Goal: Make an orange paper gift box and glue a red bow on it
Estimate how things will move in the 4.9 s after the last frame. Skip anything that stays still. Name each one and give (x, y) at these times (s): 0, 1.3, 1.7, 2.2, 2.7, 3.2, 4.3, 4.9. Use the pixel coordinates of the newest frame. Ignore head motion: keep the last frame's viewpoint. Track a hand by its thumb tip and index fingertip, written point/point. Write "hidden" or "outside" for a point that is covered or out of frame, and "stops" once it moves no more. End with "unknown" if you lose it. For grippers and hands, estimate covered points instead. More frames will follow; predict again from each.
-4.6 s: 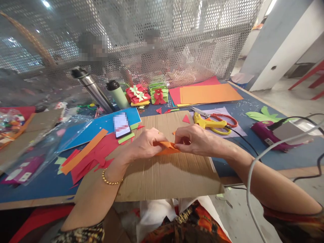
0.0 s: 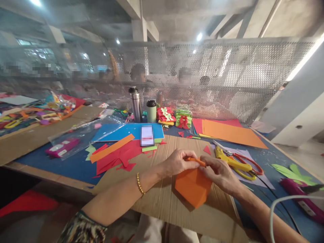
folded orange paper box: (193, 184) (200, 186) (199, 187) (195, 177) (195, 180) (194, 180) (195, 180) (193, 183)
left hand: (198, 164)/(192, 165) (205, 165)/(195, 165) (207, 167)/(194, 166) (198, 160)/(191, 159) (199, 162)/(192, 163) (199, 162)/(191, 163) (204, 165)/(191, 160) (203, 166)/(193, 162)
right hand: (193, 163)/(203, 172) (194, 161)/(206, 169) (196, 162)/(205, 170) (192, 162)/(206, 167) (194, 163)/(207, 168) (192, 162)/(203, 169) (193, 159)/(201, 166) (193, 159)/(199, 167)

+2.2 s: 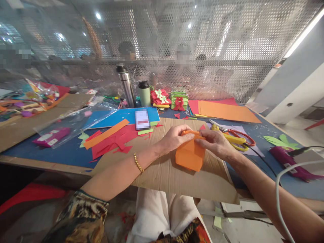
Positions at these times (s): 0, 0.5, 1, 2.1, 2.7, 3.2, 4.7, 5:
folded orange paper box: (190, 152) (191, 154) (190, 154) (191, 154) (189, 157) (189, 149) (191, 139) (193, 129)
left hand: (194, 135)/(187, 136) (194, 136)/(187, 139) (194, 137)/(187, 139) (199, 138)/(187, 137) (198, 139)/(189, 138) (198, 144)/(190, 139) (193, 135)/(189, 133) (180, 126)/(183, 132)
right hand: (187, 138)/(201, 142) (189, 139)/(202, 143) (187, 138)/(198, 144) (188, 136)/(196, 142) (188, 135)/(194, 143) (191, 131)/(198, 138) (205, 122)/(197, 129) (207, 115)/(190, 134)

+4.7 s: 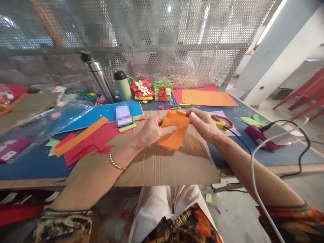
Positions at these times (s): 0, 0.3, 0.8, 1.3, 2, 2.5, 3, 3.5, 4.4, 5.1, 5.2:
folded orange paper box: (174, 130) (175, 120) (177, 121) (174, 124) (175, 120) (171, 122) (164, 120) (170, 130) (170, 132) stops
left hand: (175, 126)/(172, 124) (161, 118)/(166, 123) (157, 106)/(154, 100) (168, 120)/(164, 119) (168, 117)/(166, 116) (167, 114)/(163, 112) (169, 114)/(164, 114) (172, 123)/(169, 122) (174, 127)/(170, 125) stops
right hand: (184, 111)/(179, 119) (186, 103)/(173, 124) (176, 119)/(175, 118) (173, 123)/(173, 123) (175, 120)/(171, 117) (169, 133)/(166, 131) (163, 134)/(165, 131) (174, 120)/(176, 124) (175, 121)/(178, 127) (176, 119)/(173, 122) (176, 120)/(174, 123)

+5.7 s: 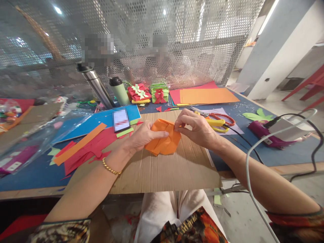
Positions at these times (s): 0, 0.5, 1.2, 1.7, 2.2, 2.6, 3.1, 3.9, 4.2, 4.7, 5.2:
left hand: (167, 134)/(164, 130) (168, 131)/(165, 127) (167, 128)/(164, 126) stops

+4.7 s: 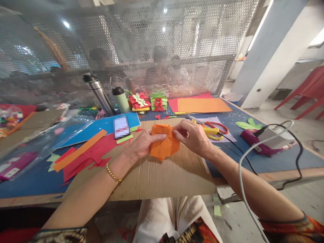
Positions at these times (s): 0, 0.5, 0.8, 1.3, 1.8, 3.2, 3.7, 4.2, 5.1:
folded orange paper box: (165, 141) (164, 142) (165, 143) (162, 141) (163, 138) (158, 134) (144, 123) (173, 144) (159, 137)
yellow hot glue gun: (209, 130) (209, 130) (209, 130) (209, 130) (209, 130) (205, 124) (199, 90) (188, 110) (215, 123)
left hand: (165, 134)/(163, 130) (166, 136)/(164, 132) (167, 136)/(164, 134) (164, 133)/(162, 129) (163, 131)/(161, 127) (160, 127)/(157, 123) (145, 116)/(140, 112) (171, 137)/(169, 135) (160, 132)/(157, 124)
right hand: (173, 129)/(173, 133) (173, 129)/(171, 134) (181, 122)/(181, 124) (212, 116)/(215, 122) (198, 121)/(195, 125) (203, 123)/(203, 121) (191, 94)/(192, 97) (187, 114)/(189, 113) (210, 123)/(212, 119)

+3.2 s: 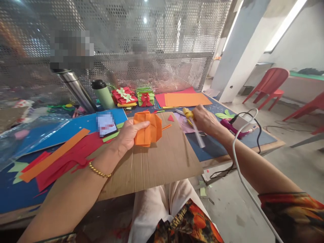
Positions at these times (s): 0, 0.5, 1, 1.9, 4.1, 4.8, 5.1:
folded orange paper box: (147, 128) (132, 119) (162, 137) (148, 132) (158, 132) stops
yellow hot glue gun: (190, 116) (184, 84) (173, 104) (198, 115) (201, 122) stops
long orange paper strip: (56, 155) (56, 155) (56, 155) (56, 155) hidden (70, 141) (118, 143)
left hand: (149, 121)/(145, 118) (133, 110)/(128, 107) (160, 130)/(158, 129) (149, 126)/(146, 118) unknown
right hand: (187, 116)/(188, 114) (177, 88)/(178, 92) (174, 108)/(175, 107) (193, 116)/(195, 111) (167, 111)/(164, 109) (161, 127)/(160, 123) (158, 115)/(160, 118)

